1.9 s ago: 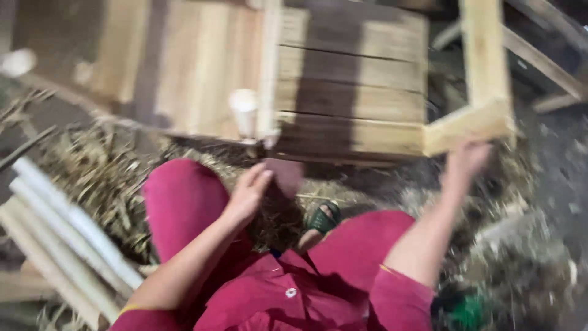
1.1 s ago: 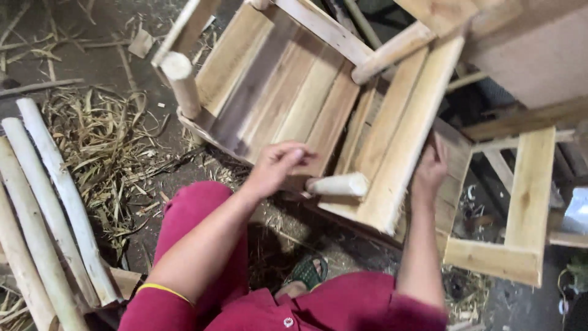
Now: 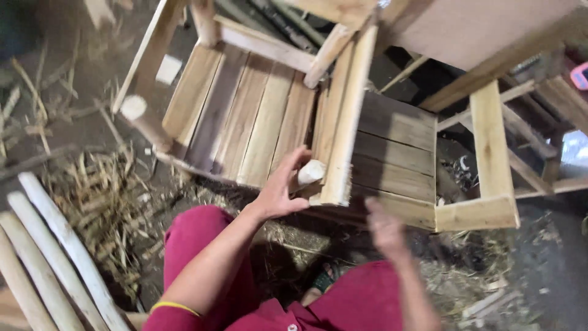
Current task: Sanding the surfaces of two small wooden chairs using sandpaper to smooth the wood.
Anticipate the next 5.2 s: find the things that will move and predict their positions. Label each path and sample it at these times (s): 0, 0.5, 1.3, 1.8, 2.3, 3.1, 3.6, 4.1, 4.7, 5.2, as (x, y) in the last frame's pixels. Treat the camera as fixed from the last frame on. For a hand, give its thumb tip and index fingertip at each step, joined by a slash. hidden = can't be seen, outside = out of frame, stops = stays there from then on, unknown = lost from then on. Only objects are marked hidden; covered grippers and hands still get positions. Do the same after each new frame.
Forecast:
reddish-brown sandpaper sheet: (360, 206) (435, 124) (433, 127) (397, 143) (391, 185) (422, 184) (440, 182) (431, 229) (352, 218) (289, 209)
left hand: (313, 211)/(308, 146) (322, 207)/(301, 150) (327, 210)/(308, 158) (313, 172)/(312, 169) (325, 211)/(310, 165) (323, 208)/(306, 162) (317, 205)/(298, 166) (311, 208)/(294, 169) (296, 211)/(284, 189) (282, 210)/(271, 189)
right hand: (380, 222)/(376, 222) (419, 125)/(434, 123) (424, 135)/(427, 127) (404, 149)/(395, 144) (400, 181)/(372, 170) (416, 180)/(415, 178) (424, 191)/(429, 177) (419, 230)/(411, 224) (423, 231)/(444, 227) (291, 222)/(296, 204)

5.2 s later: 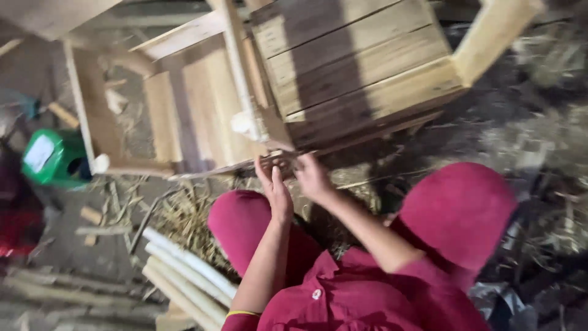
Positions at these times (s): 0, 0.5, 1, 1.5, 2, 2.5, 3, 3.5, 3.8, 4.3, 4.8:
reddish-brown sandpaper sheet: (286, 165) (245, 183) (235, 138) (235, 137) (236, 134) (237, 131) (249, 148) (259, 161) (211, 141) (206, 99) (217, 48)
left hand: (276, 169)/(258, 157) (250, 193)/(242, 177) (258, 141)/(240, 126) (262, 141)/(244, 123) (249, 134)/(241, 119) (246, 136)/(225, 117) (250, 154)/(243, 141) (255, 167)/(251, 151) (214, 141)/(198, 128) (226, 105)/(212, 88) (233, 52)/(225, 41)
right hand: (296, 173)/(291, 156) (336, 144)/(325, 140) (344, 78)/(340, 63) (343, 83)/(338, 66) (347, 70)/(347, 57) (342, 88)/(339, 75) (349, 78)/(349, 68) (342, 86)/(338, 71) (345, 86)/(337, 67) (340, 89)/(335, 77) (339, 94)/(337, 77)

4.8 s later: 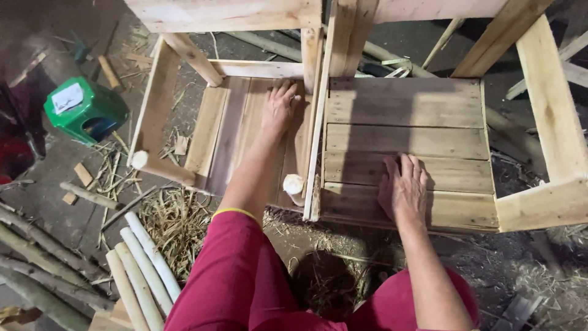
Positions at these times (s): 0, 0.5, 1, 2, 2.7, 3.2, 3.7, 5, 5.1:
reddish-brown sandpaper sheet: (287, 91) (281, 91) (286, 91) (289, 140) (288, 167) (286, 194) (231, 134) (237, 165) (232, 170)
left hand: (300, 99)/(296, 87) (291, 101)/(293, 89) (298, 102)/(301, 91) (294, 160)/(307, 148) (267, 217)/(277, 216) (280, 203)/(286, 197) (244, 136)/(241, 130) (244, 163)/(248, 158) (237, 175)/(245, 162)
right hand: (385, 177)/(389, 161) (385, 178)/(387, 162) (387, 177)/(387, 159) (390, 173)/(390, 161) (397, 163)/(402, 155) (398, 169)/(401, 155) (398, 162)/(408, 150) (398, 156)/(409, 148) (395, 158)/(408, 148)

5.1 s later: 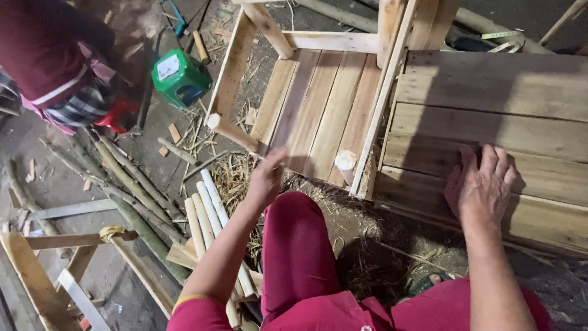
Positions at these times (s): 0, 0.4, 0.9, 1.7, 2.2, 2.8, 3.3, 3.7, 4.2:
reddish-brown sandpaper sheet: (278, 156) (192, 120) outside outside outside outside outside (467, 160) (515, 159)
left hand: (282, 162)/(291, 150) (206, 126)/(204, 108) outside outside outside outside outside (475, 177)/(451, 164) (370, 180)/(364, 119)
right hand: (465, 159)/(484, 148) (457, 172)/(455, 160) (450, 176)/(459, 151) (457, 172)/(460, 145) (444, 174)/(449, 145) (443, 174)/(455, 150) (448, 168)/(460, 144) (461, 185)/(483, 147) (522, 168)/(536, 161)

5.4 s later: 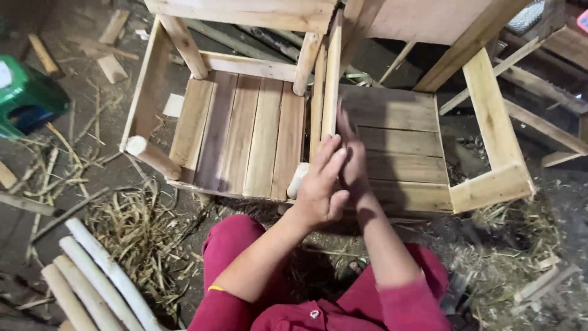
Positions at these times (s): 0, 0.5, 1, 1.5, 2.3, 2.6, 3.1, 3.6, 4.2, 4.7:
reddish-brown sandpaper sheet: (342, 118) (313, 51) (304, 131) (363, 136) (357, 185) (435, 186) (437, 189) (456, 221) (396, 119) (397, 88)
left hand: (345, 196)/(343, 146) (339, 177)/(296, 150) (334, 179)/(289, 142) (326, 193)/(318, 160) (318, 197)/(294, 161) (312, 192)/(293, 169) (310, 198)/(289, 170) (317, 202)/(297, 178) (317, 191)/(291, 161) (278, 178)/(295, 165)
right hand: (327, 141)/(335, 114) (339, 50)/(339, 53) (327, 131)/(316, 137) (374, 160)/(367, 138) (360, 174)/(351, 172) (414, 197)/(415, 188) (441, 205)/(438, 186) (448, 228)/(443, 217) (397, 124)/(393, 116) (389, 93)/(386, 99)

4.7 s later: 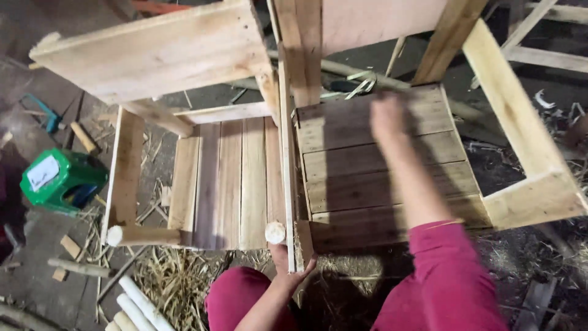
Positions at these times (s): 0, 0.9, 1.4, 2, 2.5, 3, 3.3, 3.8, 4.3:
reddish-brown sandpaper sheet: (388, 98) (334, 118) (421, 120) (408, 225) (476, 210) (529, 214) (492, 206) (407, 237) (396, 175)
larger wooden chair with flat plank posts: (381, 161) (381, 161) (381, 161) (381, 161) (391, 176) (380, 166) (365, 155) (379, 157) (396, 163)
left hand: (276, 242)/(292, 221) (316, 255)/(288, 230) (312, 258)/(290, 234) (327, 281)/(296, 266) (404, 267)/(389, 233) (378, 256)/(378, 236) (380, 257)/(379, 238) (386, 252)/(376, 209) (398, 177)/(403, 168)
right hand: (379, 107)/(380, 113) (340, 122)/(332, 120) (410, 130)/(404, 131) (412, 231)/(422, 243) (495, 222)/(488, 206) (556, 232)/(544, 207) (511, 223)/(504, 198) (433, 248)/(410, 223) outside/(580, 157)

